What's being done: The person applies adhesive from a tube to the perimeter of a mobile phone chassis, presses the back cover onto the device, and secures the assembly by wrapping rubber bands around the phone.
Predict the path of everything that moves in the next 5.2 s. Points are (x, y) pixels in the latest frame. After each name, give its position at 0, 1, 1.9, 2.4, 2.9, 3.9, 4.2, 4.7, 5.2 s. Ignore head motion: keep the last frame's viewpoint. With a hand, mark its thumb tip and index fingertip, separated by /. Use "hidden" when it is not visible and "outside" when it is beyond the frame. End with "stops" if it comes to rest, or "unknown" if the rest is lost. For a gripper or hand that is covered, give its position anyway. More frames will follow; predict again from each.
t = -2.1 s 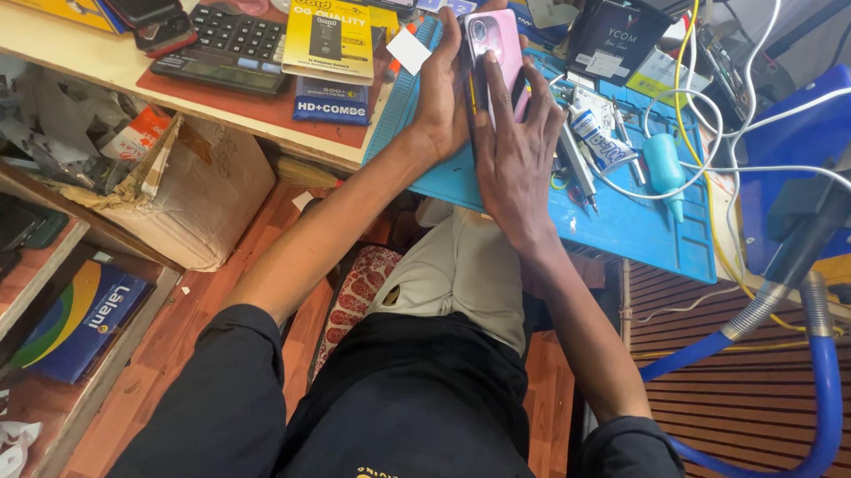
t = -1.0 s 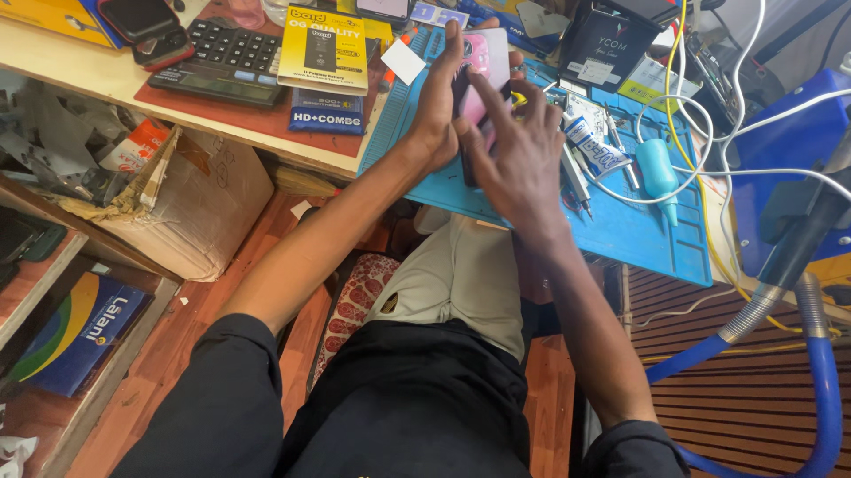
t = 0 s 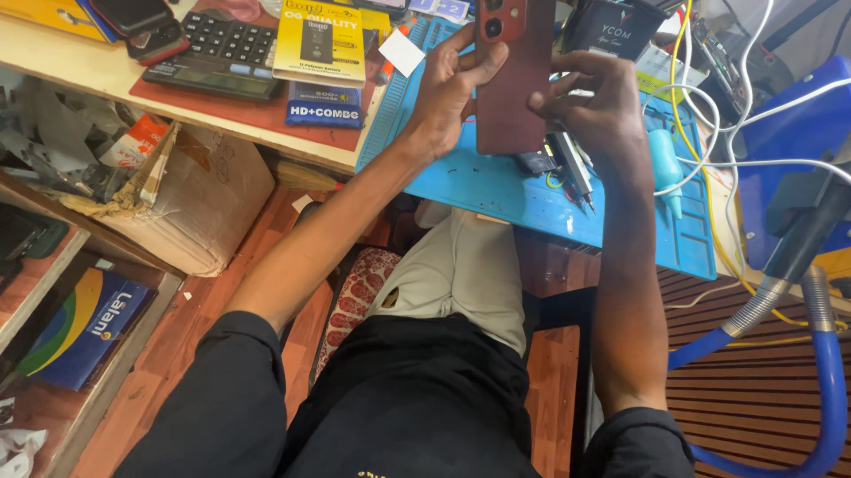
pink-purple smartphone: (513, 69) (497, 163) (494, 133) (486, 118) (491, 122) (498, 129) stops
yellow rubber band: hidden hidden hidden hidden hidden (594, 103) (574, 108) (570, 111) (546, 149)
left hand: (503, 56)/(509, 31) (545, 113)/(568, 167) (519, 101)/(545, 107) (513, 69)/(538, 88) (521, 69)/(547, 93) (528, 82)/(555, 112) stops
right hand: (533, 97)/(546, 68) (564, 147)/(540, 103) (586, 122)/(583, 101) (565, 173)/(556, 162) (567, 195)/(554, 178) (616, 82)/(613, 90) (595, 94)/(597, 97) (583, 112)/(583, 113) (567, 144)/(566, 141)

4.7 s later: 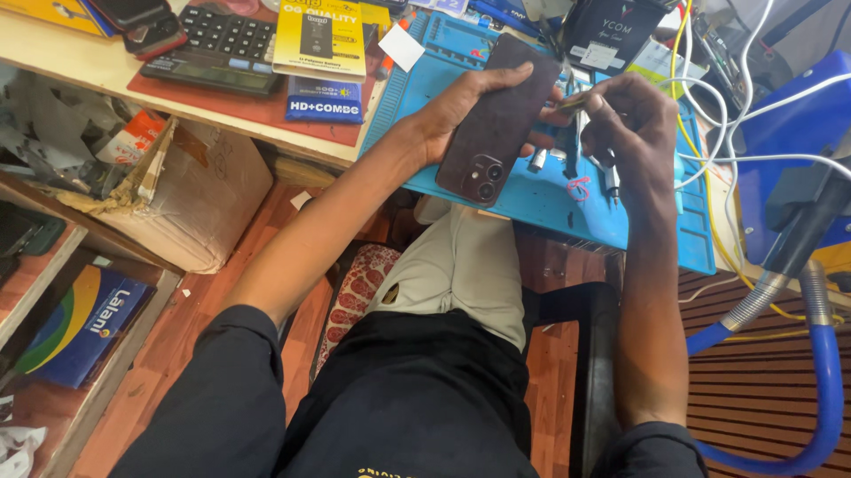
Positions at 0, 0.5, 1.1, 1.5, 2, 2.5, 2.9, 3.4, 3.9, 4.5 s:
pink-purple smartphone: (499, 119) (501, 122) (502, 124) (504, 129) (504, 128) (511, 137) (513, 165) (500, 127) (507, 151) (504, 159)
yellow rubber band: (572, 104) (547, 142) (599, 79) (572, 109) (562, 120) (635, 68) (569, 120) (654, 110) (586, 114) (569, 130)
left hand: (528, 67)/(557, 98) (533, 68)/(559, 102) (532, 72)/(556, 110) (535, 72)/(560, 99) (533, 68)/(557, 97) (561, 96)/(560, 92) (576, 125)/(588, 64) (559, 93)/(568, 33) (564, 138)/(581, 39) (554, 147)/(577, 76)
right hand: (585, 105)/(584, 106) (568, 137)/(567, 134) (606, 79)/(609, 79) (577, 95)/(578, 77) (578, 106)/(572, 98) (621, 71)/(618, 46) (562, 125)/(571, 104) (634, 96)/(628, 90) (558, 120)/(634, 24) (535, 155)/(627, 29)

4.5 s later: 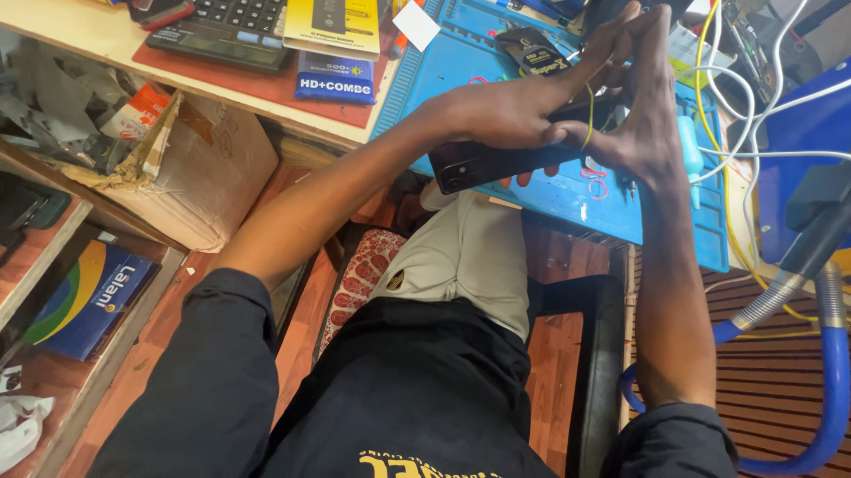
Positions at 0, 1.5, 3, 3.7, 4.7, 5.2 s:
pink-purple smartphone: (519, 146) (504, 110) (582, 72) (520, 93) (551, 77) (557, 82)
yellow rubber band: (589, 117) (570, 65) hidden (484, 134) (523, 151) (530, 160)
pink rubber band: (593, 174) (593, 174) (593, 174) (595, 170) (603, 83) (613, 78)
left hand: (573, 134)/(600, 60) (576, 78)/(575, 82) outside/(604, 13) (560, 28)/(568, 71) (603, 85)/(593, 51) (597, 83)/(624, 29)
right hand: (552, 142)/(657, 9) (599, 108)/(594, 106) (625, 82)/(612, 48) (614, 162)/(600, 146) (608, 78)/(600, 81) (616, 70)/(624, 72)

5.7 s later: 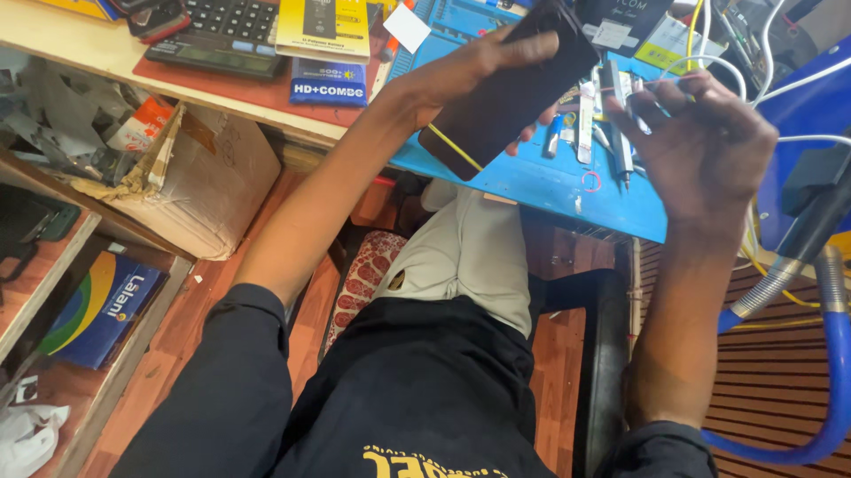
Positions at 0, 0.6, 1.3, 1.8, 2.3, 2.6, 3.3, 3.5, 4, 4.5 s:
pink-purple smartphone: (509, 90) (504, 133) (486, 77) (498, 131) (533, 112) (528, 114) (544, 132) (544, 132) (558, 120) (599, 92)
yellow rubber band: (455, 147) (445, 154) (431, 129) (442, 158) (471, 164) (469, 168) (484, 187) (485, 188) (502, 174) hidden
pink rubber band: (590, 77) (586, 76) (536, 34) (552, 86) (581, 77) (576, 78) (594, 89) (598, 88) (596, 89) (568, 74)
left hand: (552, 45)/(569, 64) (563, 112)/(554, 112) (515, 2)/(542, 54) (569, 117)/(553, 137) (542, 38)/(609, 41) (550, 34)/(606, 50) (554, 47)/(614, 99) (562, 44)/(613, 95) (585, 95)/(600, 38) (600, 101)/(614, 71)
right hand: (690, 86)/(670, 88) (620, 100)/(594, 77) (633, 157)/(615, 159) (593, 134)/(579, 121) (613, 113)/(609, 109) (599, 114)/(637, 85) (625, 109)/(637, 109) (627, 108)/(638, 111) (611, 107)/(644, 74) (606, 96)/(647, 84)

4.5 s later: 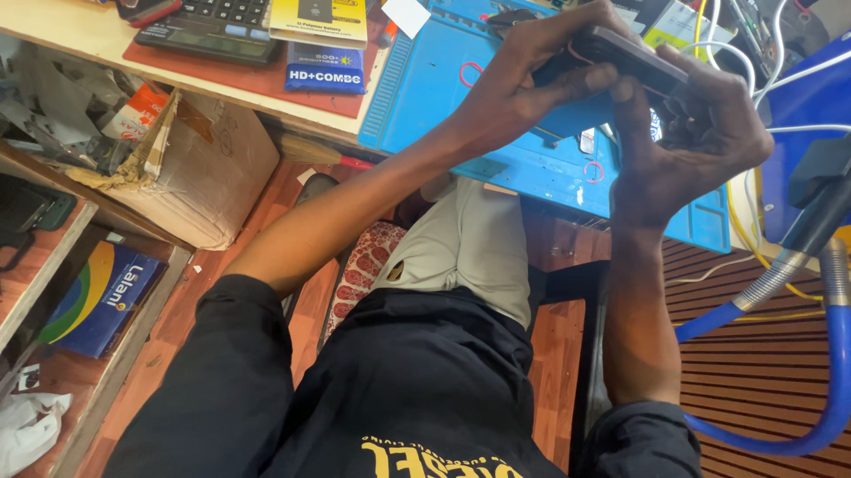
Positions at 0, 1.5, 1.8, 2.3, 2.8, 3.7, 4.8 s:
pink-purple smartphone: (612, 73) (567, 56) (577, 63) (587, 65) (565, 42) (572, 51) hidden
yellow rubber band: hidden (542, 130) (553, 126) (566, 126) (559, 100) (554, 112) hidden
left hand: (613, 83)/(628, 51) (548, 59)/outside (555, 78)/outside (575, 52)/(582, 11) (545, 36)/outside (556, 97)/outside unknown
right hand: (619, 78)/(662, 65) (600, 62)/(612, 51) (629, 46)/(614, 55) (647, 33)/(611, 44) (600, 72)/(580, 66) (541, 120)/(562, 60) (519, 71)/(518, 53)

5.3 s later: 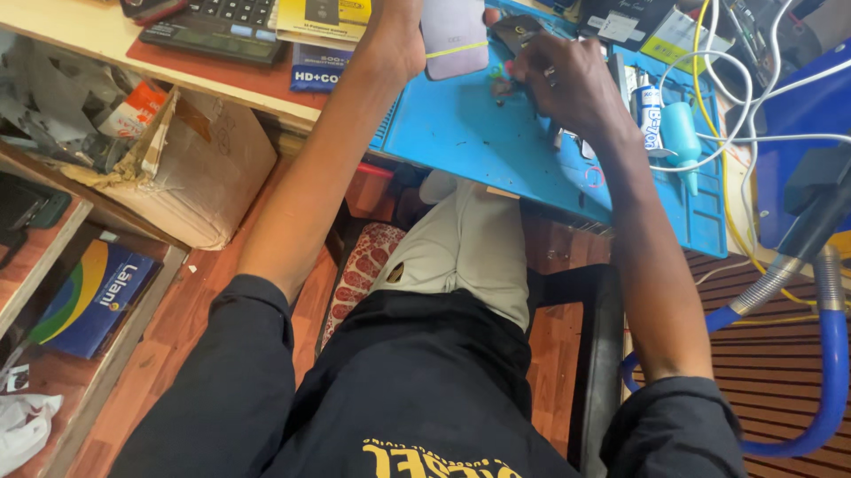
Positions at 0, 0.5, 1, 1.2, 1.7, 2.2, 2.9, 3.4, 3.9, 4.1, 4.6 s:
pink-purple smartphone: (453, 29) (468, 37) (486, 61) (495, 68) (521, 70) (526, 68) (524, 61) (550, 47) (576, 33) (509, 77) (485, 50)
yellow rubber band: (456, 50) (468, 72) (462, 109) (468, 116) (488, 125) (486, 122) (513, 100) (562, 73) (614, 45) (590, 55) hidden
pink rubber band: hidden hidden hidden hidden hidden hidden hidden hidden hidden (443, 105) (475, 91)
red-pink rubber band: (503, 88) (511, 83) (533, 64) (555, 58) (647, 13) (607, 42) (563, 68) (522, 69) (489, 69) (477, 70) (475, 50)
left hand: outside outside (516, 7)/(532, 36) (529, 16)/(547, 45) (551, 16)/(575, 24) (554, 27)/(558, 26) outside/(560, 11) unknown
right hand: (523, 67)/(527, 66) (518, 91)/(515, 83) (547, 57)/(543, 61) (558, 49)/(551, 54) (689, 2)/outside (617, 10)/outside (544, 72)/(544, 66) (618, 52)/(604, 24) (622, 28)/(642, 1) (636, 11)/(632, 13) (587, 74)/(582, 55)

